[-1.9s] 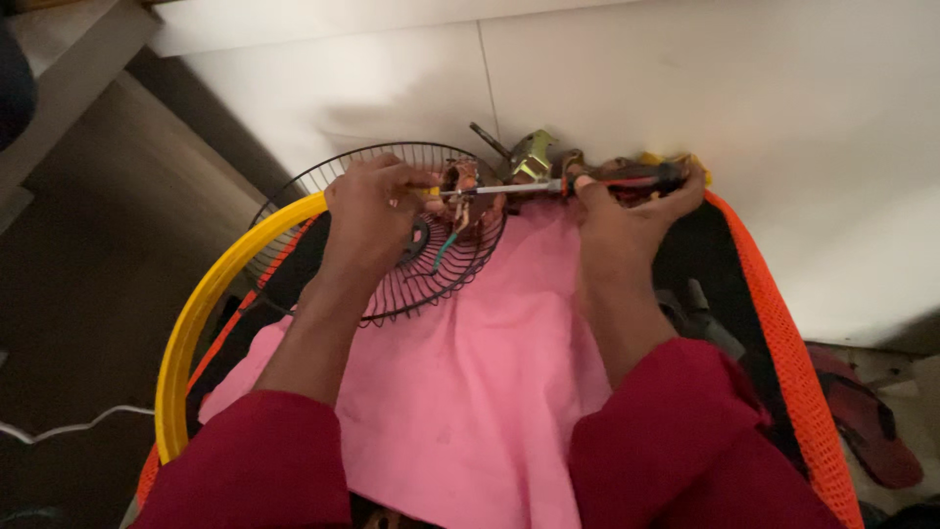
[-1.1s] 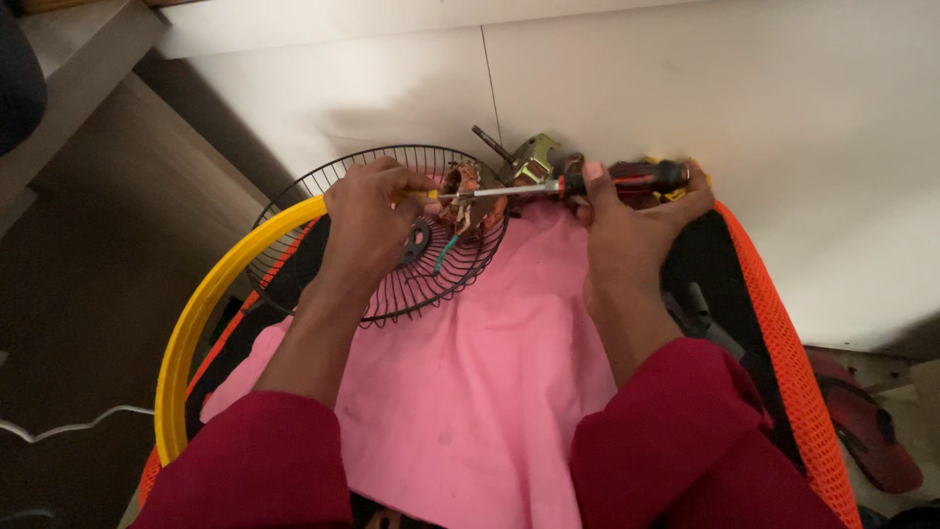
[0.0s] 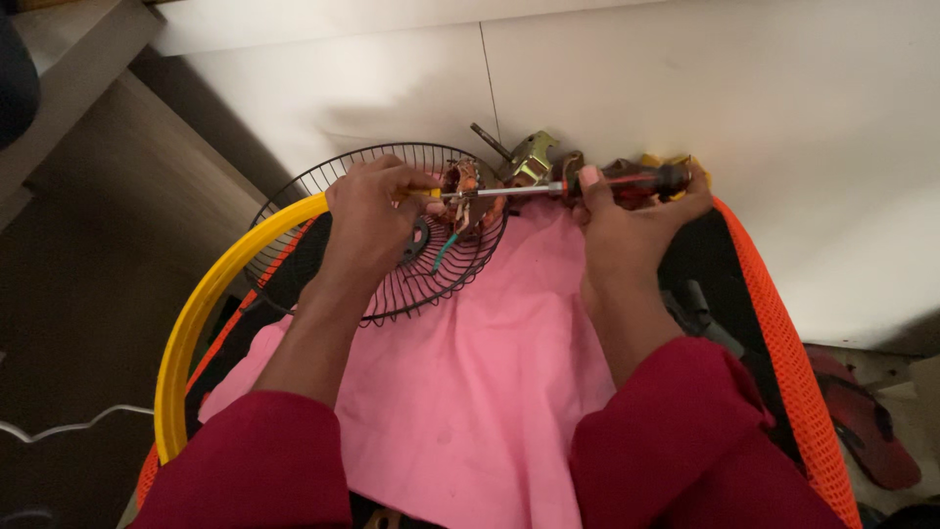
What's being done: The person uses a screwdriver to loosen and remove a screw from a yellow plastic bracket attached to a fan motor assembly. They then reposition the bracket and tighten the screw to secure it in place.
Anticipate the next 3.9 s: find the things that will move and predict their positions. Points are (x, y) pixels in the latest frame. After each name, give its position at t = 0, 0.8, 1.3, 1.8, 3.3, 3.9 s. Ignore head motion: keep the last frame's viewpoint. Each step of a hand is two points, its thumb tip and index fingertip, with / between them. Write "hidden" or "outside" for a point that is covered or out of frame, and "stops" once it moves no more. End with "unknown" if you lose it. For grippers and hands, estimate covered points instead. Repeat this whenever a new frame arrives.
red and black screwdriver: (582, 185) (582, 183) (584, 178) (584, 184) (512, 312) (512, 312)
curved yellow plastic rim: (222, 272) (222, 273) (224, 272) (221, 271) (243, 269) (239, 271)
small metal screw: (451, 194) (450, 195) (452, 195) (452, 192) (466, 188) (470, 192)
left hand: (436, 203)/(435, 182) (429, 198)/(436, 182) (428, 196)/(437, 180) (438, 202)/(435, 181) (443, 199)/(448, 176) (451, 199)/(458, 180)
right hand: (584, 178)/(678, 152) (585, 175)/(685, 153) (588, 172)/(690, 140) (592, 169)/(678, 160) (471, 194)/(476, 180) (478, 195)/(487, 189)

